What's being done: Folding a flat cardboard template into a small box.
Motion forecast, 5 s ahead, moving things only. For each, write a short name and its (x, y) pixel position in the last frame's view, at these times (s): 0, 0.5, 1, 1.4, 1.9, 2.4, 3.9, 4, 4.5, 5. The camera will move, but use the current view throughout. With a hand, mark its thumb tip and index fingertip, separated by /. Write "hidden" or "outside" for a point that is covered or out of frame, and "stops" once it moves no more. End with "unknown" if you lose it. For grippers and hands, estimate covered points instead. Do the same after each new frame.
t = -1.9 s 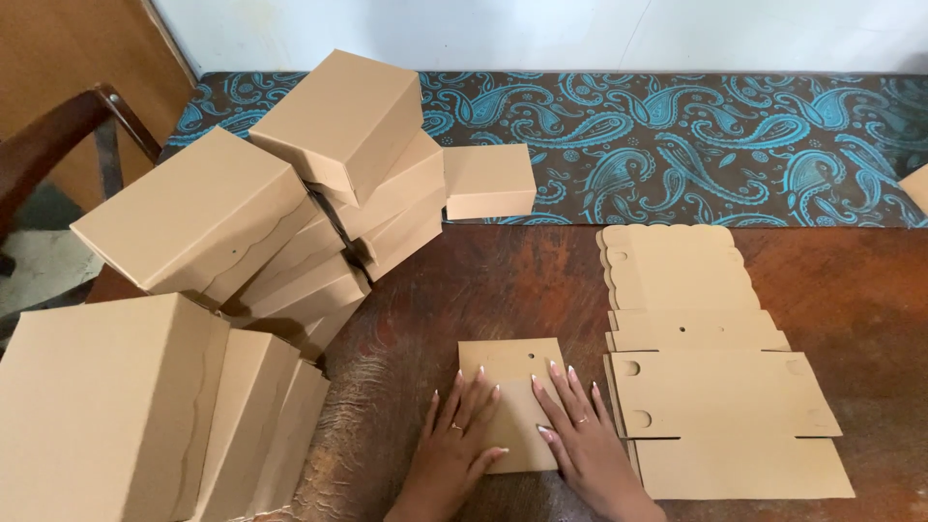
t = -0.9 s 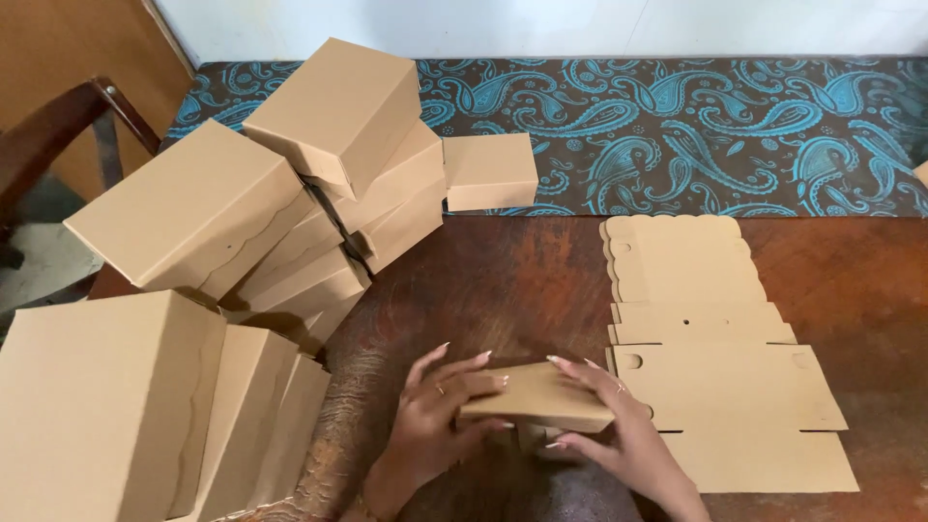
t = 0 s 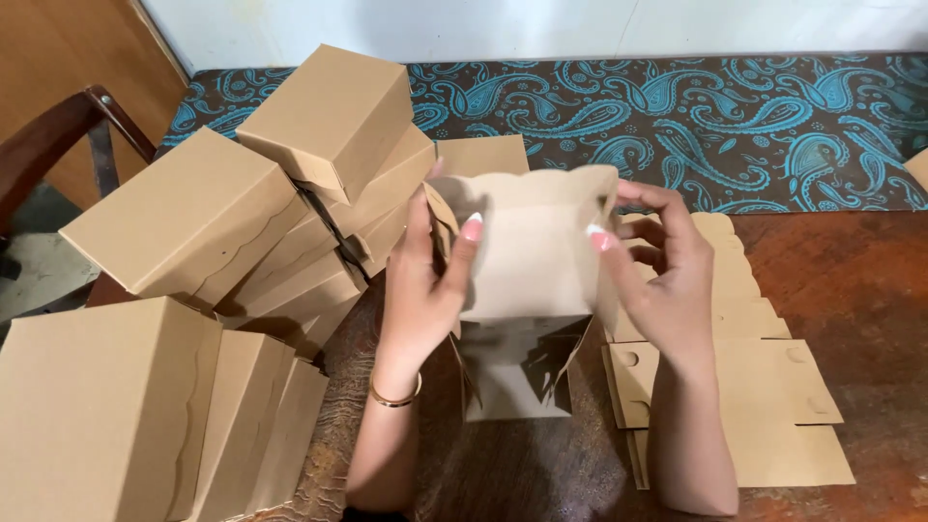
brown cardboard box template with scalloped lid: (525, 297) (523, 286) (512, 317) (511, 320) (518, 318) (523, 314) (535, 316) (537, 317) (538, 315) (500, 286)
left hand: (469, 221)/(437, 160) (438, 222)/(395, 156) (501, 272)/(496, 202) (491, 261)/(501, 222) (534, 257)/(529, 221) (521, 244)/(517, 210) (540, 252)/(559, 234) (539, 251)/(562, 234) (542, 258)/(568, 239) (544, 270)/(557, 219)
right hand: (598, 236)/(622, 188) (629, 208)/(652, 212) (540, 273)/(562, 265) (560, 258)/(562, 260) (561, 247)/(571, 264) (559, 245)/(563, 262) (553, 253)/(565, 201) (550, 252)/(565, 203) (556, 258)/(568, 206) (577, 242)/(589, 204)

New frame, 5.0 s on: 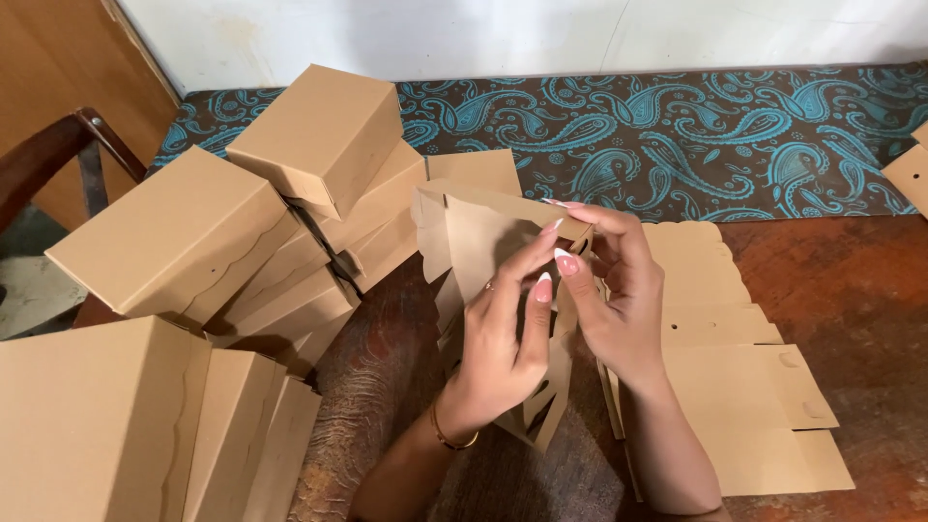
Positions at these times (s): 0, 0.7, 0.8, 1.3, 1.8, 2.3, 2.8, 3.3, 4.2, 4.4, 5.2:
brown cardboard box template with scalloped lid: (493, 297) (493, 295) (494, 294) (567, 279) (520, 295) (547, 302) (543, 303) (541, 296) (544, 280) (551, 270) (465, 226)
left hand: (535, 279)/(547, 229) (557, 299)/(544, 232) (558, 303)/(545, 232) (463, 243)/(423, 192) (445, 234)/(448, 236) (509, 267)/(509, 269) (507, 272)/(519, 278) (526, 266)/(502, 250) (527, 263)/(533, 222) (552, 276)/(554, 223) (414, 231)/(366, 169)
right hand: (567, 252)/(578, 214) (573, 249)/(579, 212) (573, 250)/(581, 210) (682, 201)/(657, 170) (644, 191)/(661, 186) (561, 245)/(545, 233) (555, 254)/(539, 241) (558, 262)/(555, 238) (543, 282)/(531, 259) (532, 279)/(545, 272) (634, 214)/(641, 177)

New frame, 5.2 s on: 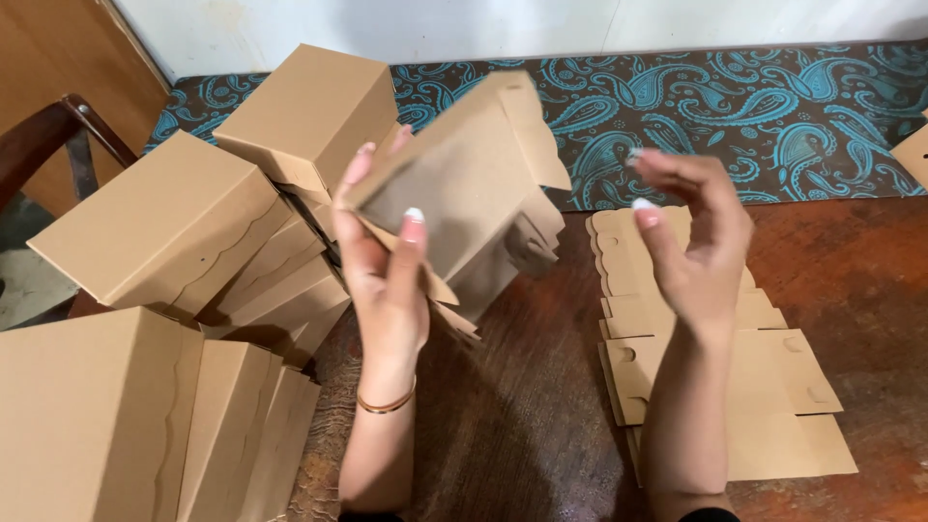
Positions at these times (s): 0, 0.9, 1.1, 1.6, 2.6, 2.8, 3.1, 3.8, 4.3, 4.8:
brown cardboard box template with scalloped lid: (464, 210) (582, 194) (611, 182) (570, 192) (568, 199) (570, 192) (569, 197) (561, 209) (562, 211) (570, 197)
left hand: (411, 215)/(360, 151) (447, 213)/(409, 175) (502, 225)/(409, 161) (448, 197)/(481, 169) (455, 204)/(463, 205) (452, 205)/(478, 185) (455, 207)/(467, 223) (452, 199)/(480, 211) (455, 198)/(484, 200) (464, 204)/(470, 161)
right hand: (640, 196)/(647, 157) (673, 224)/(683, 159) (685, 206)/(707, 148) (649, 212)/(663, 150) (644, 214)/(660, 151) (647, 209)/(663, 152) (640, 210)/(658, 150) (642, 222)/(652, 156) (647, 228)/(660, 158) (607, 227)/(613, 153)

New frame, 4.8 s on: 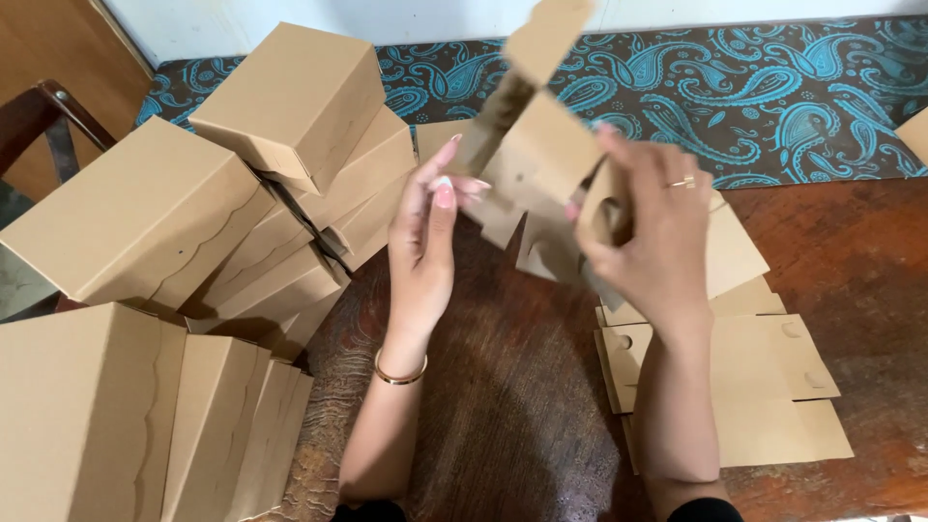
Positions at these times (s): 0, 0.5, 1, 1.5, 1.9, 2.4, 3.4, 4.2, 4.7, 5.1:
brown cardboard box template with scalloped lid: (558, 181) (501, 211) (497, 190) (503, 192) (496, 193) (491, 194) (482, 186) (571, 172) (526, 169) (527, 184)
left hand: (445, 190)/(453, 144) (494, 207)/(486, 172) (503, 210)/(483, 160) (502, 206)/(503, 172) (504, 205)/(501, 173) (513, 209)/(513, 188) (524, 221)/(532, 182) (470, 194)/(452, 199) (433, 177)/(428, 191) (481, 195)/(476, 202)
right hand: (597, 212)/(603, 134) (550, 256)/(562, 209) (563, 194)/(575, 205) (539, 198)/(550, 209) (535, 207)/(547, 216) (520, 214)/(541, 221) (521, 210)/(530, 181) (646, 172)/(632, 165) (619, 154)/(631, 136) (549, 179)/(564, 192)

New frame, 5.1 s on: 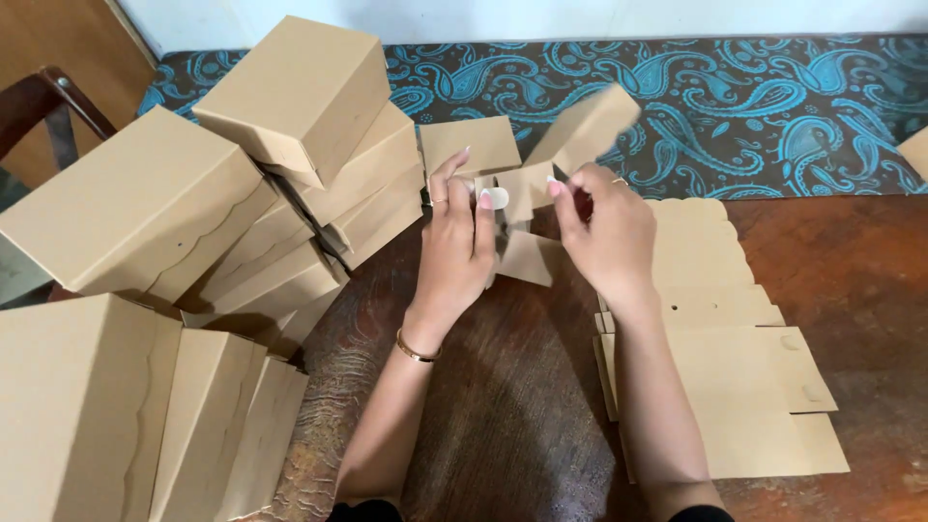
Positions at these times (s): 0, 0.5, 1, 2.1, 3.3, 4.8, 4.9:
brown cardboard box template with scalloped lid: (534, 188) (529, 189) (533, 193) (557, 206) (549, 197) (545, 248) (547, 250)
left hand: (488, 197)/(482, 205) (478, 192)/(475, 200) (481, 193)/(472, 205) (498, 196)/(486, 210) (509, 202)/(486, 218) (486, 229)/(469, 240) (494, 244)/(470, 246)
right hand: (556, 184)/(570, 197) (546, 182)/(551, 174) (553, 168)/(562, 187) (512, 206)/(525, 193) (532, 210)/(512, 222) (492, 229)/(488, 230) (492, 230)/(488, 232)

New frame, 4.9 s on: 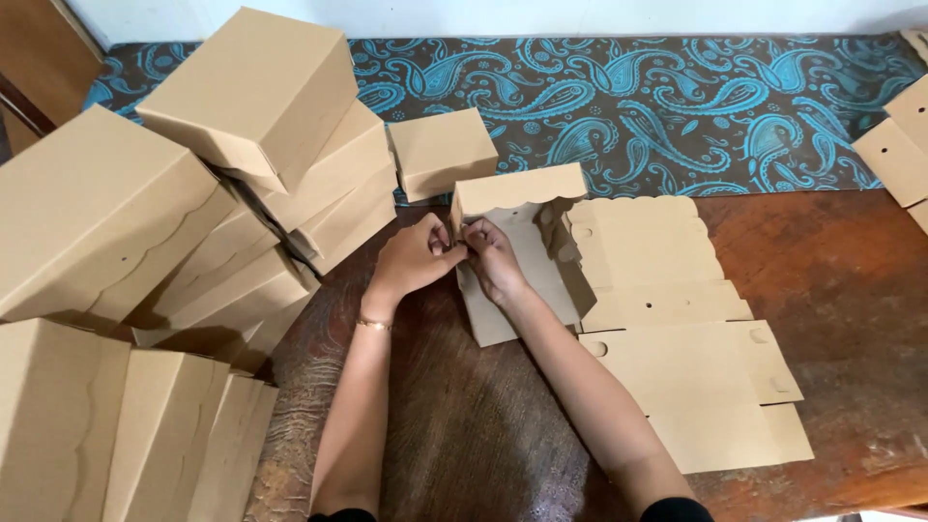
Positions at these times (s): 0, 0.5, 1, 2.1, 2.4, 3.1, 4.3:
brown cardboard box template with scalloped lid: (523, 252) (510, 255) (485, 269) (482, 350) (482, 334) (468, 344) (491, 332)
left hand: (469, 249)/(444, 250) (444, 238)/(432, 254) (432, 263)/(426, 277) (581, 501)/(520, 449) (531, 464)/(520, 461) (525, 441)/(514, 461) (510, 431)/(509, 410)
right hand: (468, 232)/(463, 234) (453, 241)/(456, 232) (469, 264)/(474, 188) (522, 390)/(556, 364) (541, 375)/(569, 394) (534, 434)/(533, 438) (536, 433)/(520, 424)

